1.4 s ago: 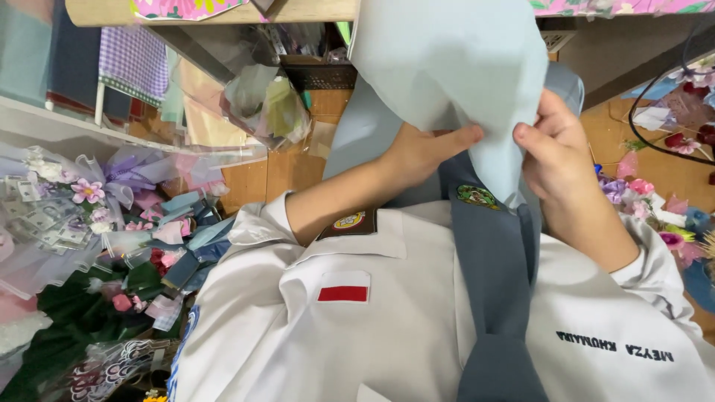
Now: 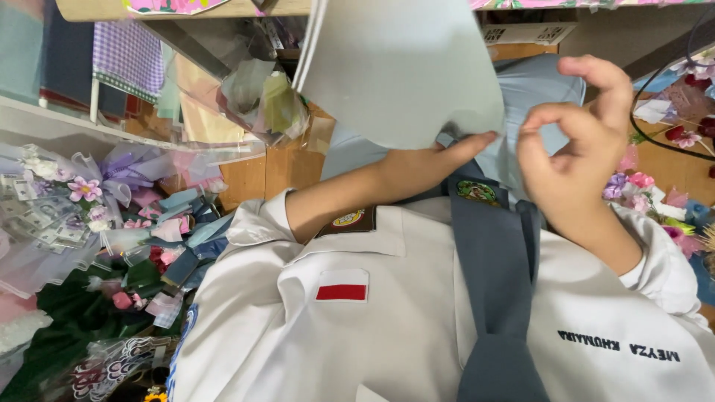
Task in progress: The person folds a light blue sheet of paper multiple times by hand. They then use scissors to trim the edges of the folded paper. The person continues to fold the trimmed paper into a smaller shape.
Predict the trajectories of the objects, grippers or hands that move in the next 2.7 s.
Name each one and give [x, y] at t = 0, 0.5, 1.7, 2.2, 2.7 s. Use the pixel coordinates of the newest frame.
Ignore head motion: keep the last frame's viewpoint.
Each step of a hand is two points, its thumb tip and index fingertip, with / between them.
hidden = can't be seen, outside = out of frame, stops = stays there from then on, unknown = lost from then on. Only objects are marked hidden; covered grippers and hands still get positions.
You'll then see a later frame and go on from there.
light blue sheet of paper: [411, 69] [412, 66] [442, 68] [467, 78] [475, 52]
left hand: [495, 134]/[488, 133] [483, 126]/[485, 109] [449, 91]/[450, 73] [429, 85]/[426, 51] [376, 51]/[389, 19]
right hand: [537, 119]/[527, 126] [520, 116]/[518, 123] [536, 101]/[552, 64] [536, 110]/[558, 68] [583, 97]/[603, 71]

